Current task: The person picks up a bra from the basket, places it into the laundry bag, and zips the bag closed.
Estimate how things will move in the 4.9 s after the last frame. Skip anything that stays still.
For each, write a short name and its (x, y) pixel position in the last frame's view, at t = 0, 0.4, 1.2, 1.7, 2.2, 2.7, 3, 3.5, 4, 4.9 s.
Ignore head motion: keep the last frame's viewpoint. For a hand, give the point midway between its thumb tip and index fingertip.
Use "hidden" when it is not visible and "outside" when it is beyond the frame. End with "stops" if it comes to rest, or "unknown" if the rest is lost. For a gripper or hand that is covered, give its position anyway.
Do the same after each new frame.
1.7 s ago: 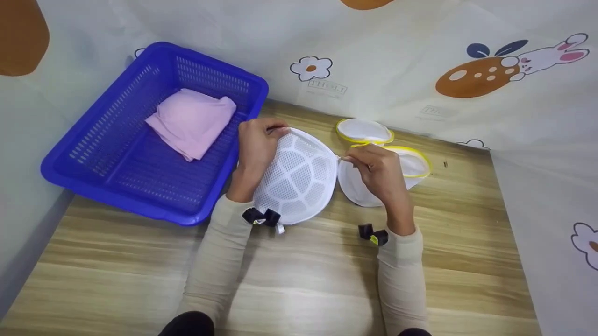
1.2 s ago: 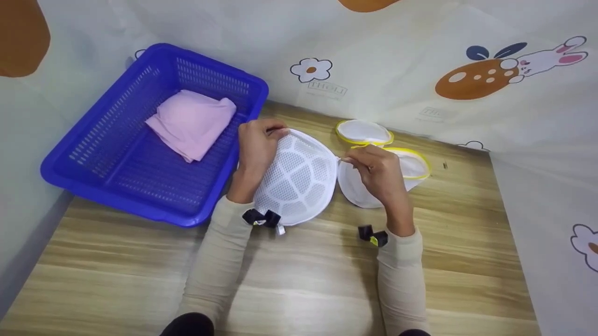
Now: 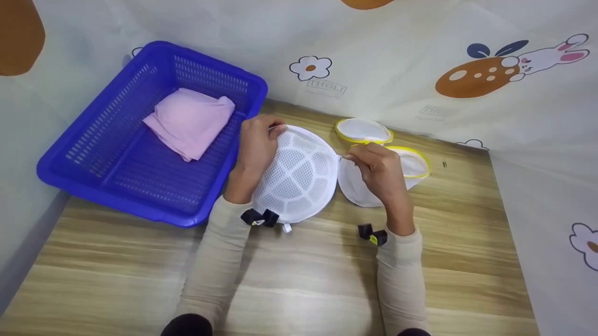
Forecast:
left hand: (281, 129) (296, 129) (303, 138) (301, 134) (295, 128) (294, 127) (294, 127) (290, 126) (285, 124) (277, 122)

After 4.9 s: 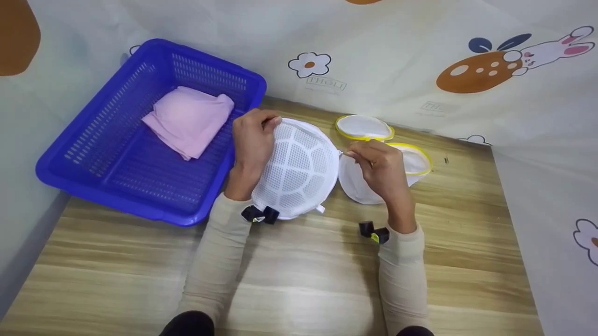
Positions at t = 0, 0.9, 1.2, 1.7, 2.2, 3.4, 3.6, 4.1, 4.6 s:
left hand: (276, 120) (286, 124) (305, 131) (300, 131) (295, 128) (283, 122) (280, 121) (275, 121) (272, 122)

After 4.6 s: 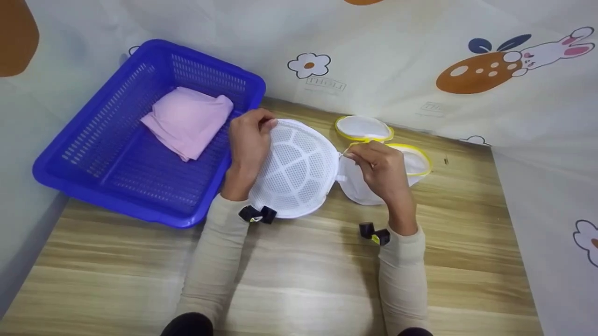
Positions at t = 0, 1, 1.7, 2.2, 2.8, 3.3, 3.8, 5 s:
left hand: (272, 122) (303, 132) (289, 126) (288, 126) stops

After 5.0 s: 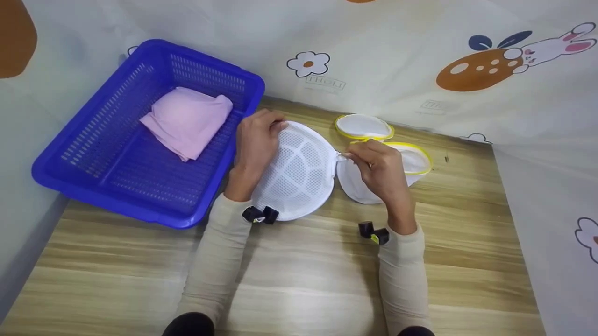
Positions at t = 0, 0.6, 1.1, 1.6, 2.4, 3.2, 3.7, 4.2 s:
white round mesh laundry bag: (292, 171) (292, 171) (291, 170) (290, 171) (292, 168) (301, 146) (303, 123) (303, 121)
yellow-trimmed mesh laundry bag: (367, 167) (367, 167) (367, 167) (367, 167) (367, 167) (378, 166) stops
left hand: (282, 124) (282, 124) (279, 123) (275, 123) (273, 121) (269, 102) (268, 86) (267, 83)
right hand: (342, 156) (342, 157) (340, 157) (337, 162) (347, 150) (412, 144) (411, 145) (406, 147)

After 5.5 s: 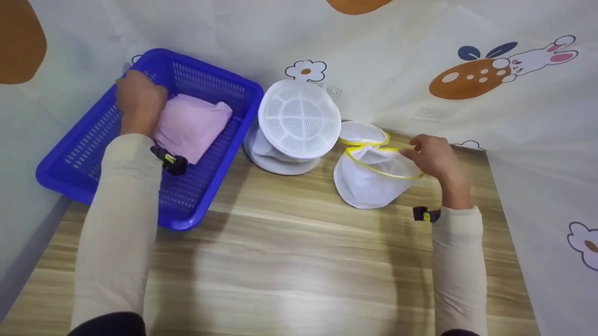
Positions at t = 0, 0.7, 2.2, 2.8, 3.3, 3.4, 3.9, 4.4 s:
pink folded bra: (191, 127) (191, 127) (196, 126) (200, 126) (201, 125) (201, 125) (198, 117) (207, 91)
left hand: (146, 86) (142, 123) (164, 120) (178, 121) (187, 115) (186, 113) (174, 104) (184, 75)
right hand: (402, 151) (386, 154) (389, 155) (393, 155) (391, 155) stops

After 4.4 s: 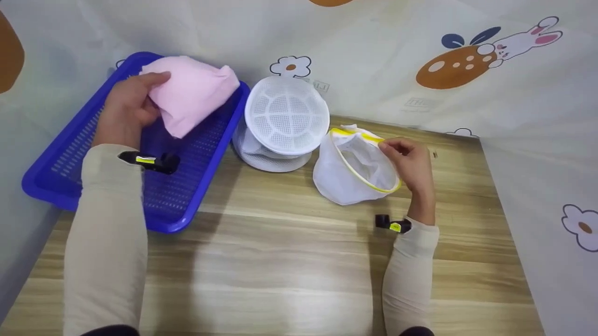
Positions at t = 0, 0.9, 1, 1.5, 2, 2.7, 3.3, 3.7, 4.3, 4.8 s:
yellow-trimmed mesh laundry bag: (355, 165) (354, 167) (354, 168) (355, 183) (372, 173) (368, 168) (367, 163) (366, 159) (363, 156) (361, 155)
pink folded bra: (190, 91) (293, 103) (303, 109) (334, 139) (338, 160) (332, 175) (350, 163) (353, 160) (356, 165) (356, 158)
left hand: (167, 77) (276, 86) (285, 92) (322, 125) (329, 143) (336, 161) (339, 146) (341, 146) (354, 166) (355, 166)
right hand: (377, 148) (376, 145) (375, 145) (375, 144) (374, 141) (376, 137) (367, 141) stops

